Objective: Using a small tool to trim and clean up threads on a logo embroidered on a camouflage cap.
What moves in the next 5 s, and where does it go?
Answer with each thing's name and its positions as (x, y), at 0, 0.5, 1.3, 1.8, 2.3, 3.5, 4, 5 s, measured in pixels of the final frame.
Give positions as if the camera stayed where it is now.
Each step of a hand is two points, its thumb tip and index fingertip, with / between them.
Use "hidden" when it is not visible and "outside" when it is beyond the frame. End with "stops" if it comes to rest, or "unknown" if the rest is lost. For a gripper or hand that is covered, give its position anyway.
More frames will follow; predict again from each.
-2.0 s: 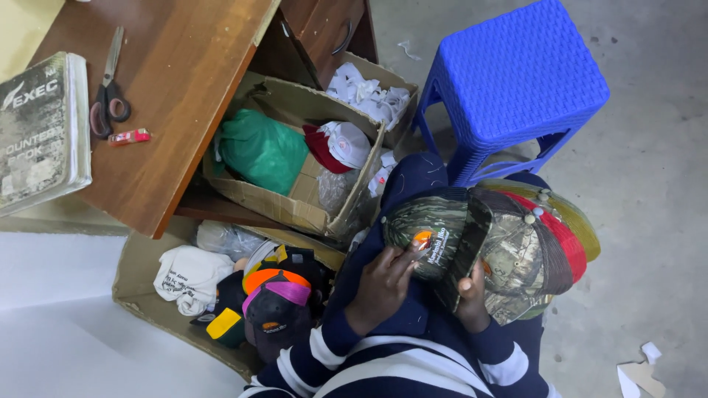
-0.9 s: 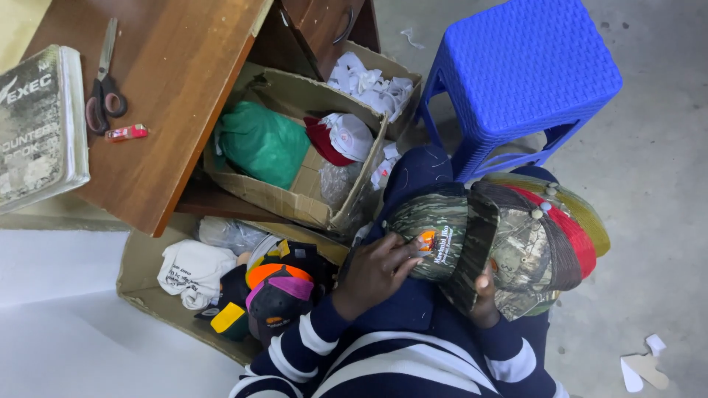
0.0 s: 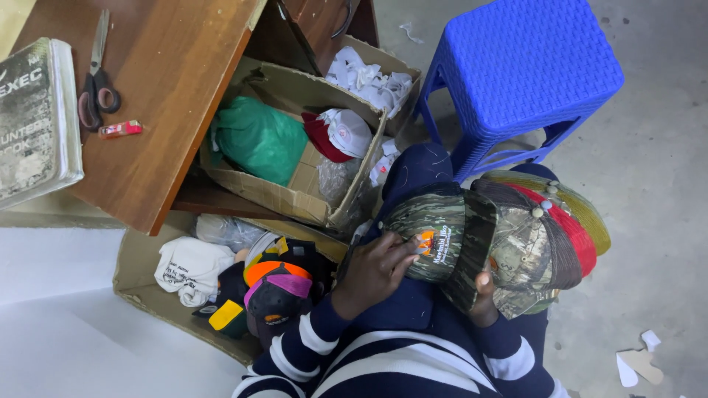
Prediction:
left hand: (415, 259)/(419, 241) (414, 259)/(418, 242) (413, 259)/(416, 245) (407, 257)/(418, 246) (411, 259)/(416, 246) (414, 265)/(435, 249) (422, 277)/(441, 263) (409, 252)/(423, 232)
right hand: (486, 275)/(454, 235) (480, 279)/(453, 231) (477, 279)/(451, 233) (476, 279)/(450, 230) (473, 285)/(452, 228) (474, 278)/(448, 236) (472, 275)/(446, 234) (465, 280)/(442, 234)

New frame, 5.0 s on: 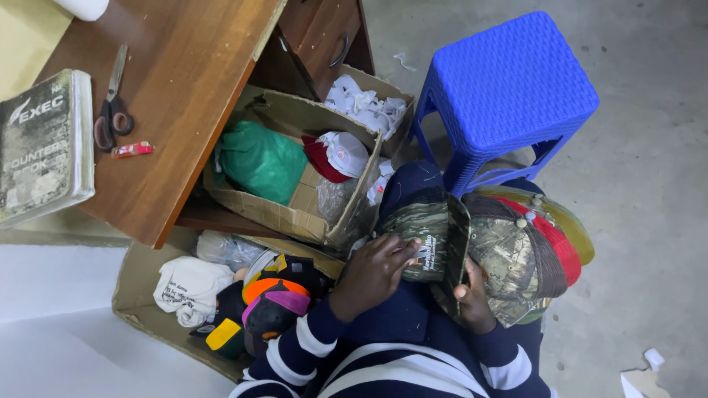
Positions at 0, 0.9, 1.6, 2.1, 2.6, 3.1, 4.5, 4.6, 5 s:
left hand: (408, 262)/(421, 242) (401, 257)/(422, 241) (402, 259)/(422, 240) (400, 261)/(420, 241) (414, 262)/(419, 238) (425, 264)/(423, 239) (422, 257)/(423, 240) (422, 257)/(424, 241) (417, 311)/(427, 309)
right hand: (462, 289)/(440, 246) (462, 287)/(440, 244) (458, 288)/(441, 241) (458, 289)/(440, 241) (463, 293)/(441, 244) (463, 295)/(442, 247) (452, 299)/(442, 243) (454, 298)/(443, 243) (475, 264)/(442, 247)

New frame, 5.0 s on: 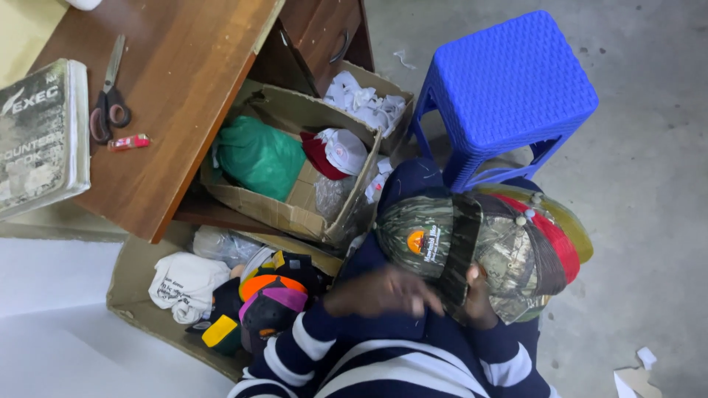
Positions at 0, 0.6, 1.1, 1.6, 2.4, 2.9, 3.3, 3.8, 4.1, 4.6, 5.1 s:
left hand: (417, 310)/(426, 308) (420, 277)/(426, 250) (417, 274)/(422, 254) (419, 275)/(429, 255) (412, 270)/(418, 253) (406, 271)/(420, 253) (414, 272)/(419, 253) (402, 265)/(416, 250) (411, 268)/(418, 252) (409, 268)/(418, 252) (404, 273)/(408, 254)
right hand: (475, 264)/(441, 247) (471, 263)/(436, 247) (466, 267)/(433, 245) (458, 267)/(432, 246) (456, 272)/(430, 248) (460, 272)/(431, 246) (458, 276)/(430, 247) (453, 277)/(432, 246) (458, 277)/(431, 249) (457, 281)/(430, 250) (468, 266)/(439, 244)

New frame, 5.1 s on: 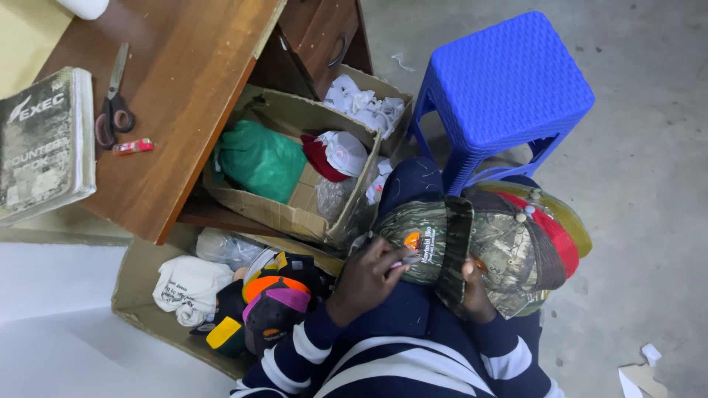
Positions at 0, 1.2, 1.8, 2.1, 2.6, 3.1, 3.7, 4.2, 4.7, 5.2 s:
small thread snips: (406, 261) (409, 253) (409, 254) (411, 255) (404, 256) (414, 253) (414, 254) (417, 253) (395, 246) (399, 249)
left hand: (406, 270)/(409, 250) (410, 260)/(411, 244) (411, 261)/(412, 249) (409, 262)/(414, 248) (410, 262)/(415, 245) (409, 261)/(416, 246) (406, 264)/(418, 245) (406, 264)/(419, 246) (404, 254)/(403, 234) (407, 250)/(414, 235)
right hand: (469, 261)/(441, 241) (469, 275)/(444, 239) (468, 278)/(441, 238) (466, 280)/(441, 238) (468, 277)/(442, 239) (466, 280)/(443, 237) (464, 284)/(449, 236) (466, 285)/(449, 236) (475, 277)/(447, 239) (474, 275)/(446, 245)

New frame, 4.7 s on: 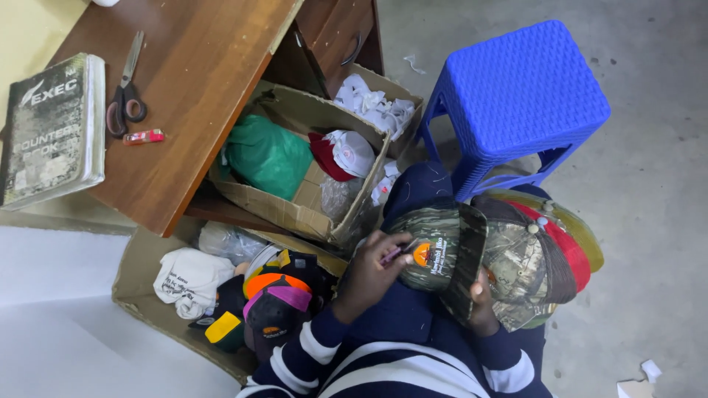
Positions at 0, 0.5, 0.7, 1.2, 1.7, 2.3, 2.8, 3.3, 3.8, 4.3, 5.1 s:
small thread snips: (398, 251) (402, 255) (405, 256) (413, 260) (414, 265) (415, 260) stops
left hand: (407, 259)/(407, 239) (410, 256)/(418, 241) (392, 246)/(394, 221) (410, 275)/(421, 251) (412, 272)/(419, 250) stops

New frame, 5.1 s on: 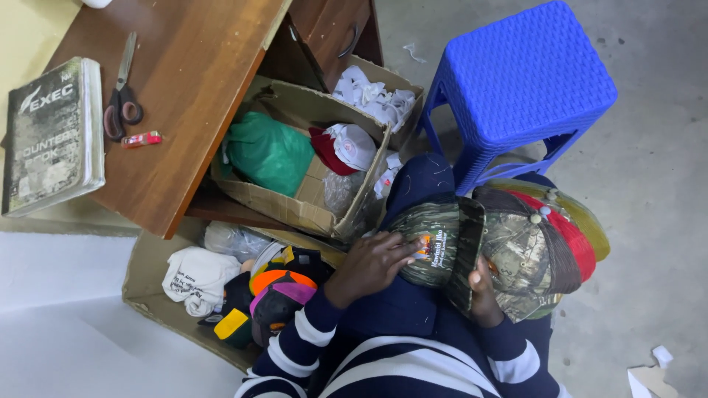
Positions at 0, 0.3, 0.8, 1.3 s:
left hand: (410, 261)/(423, 241) (409, 260)/(418, 242) (404, 259)/(420, 242) (428, 318)/(451, 320)

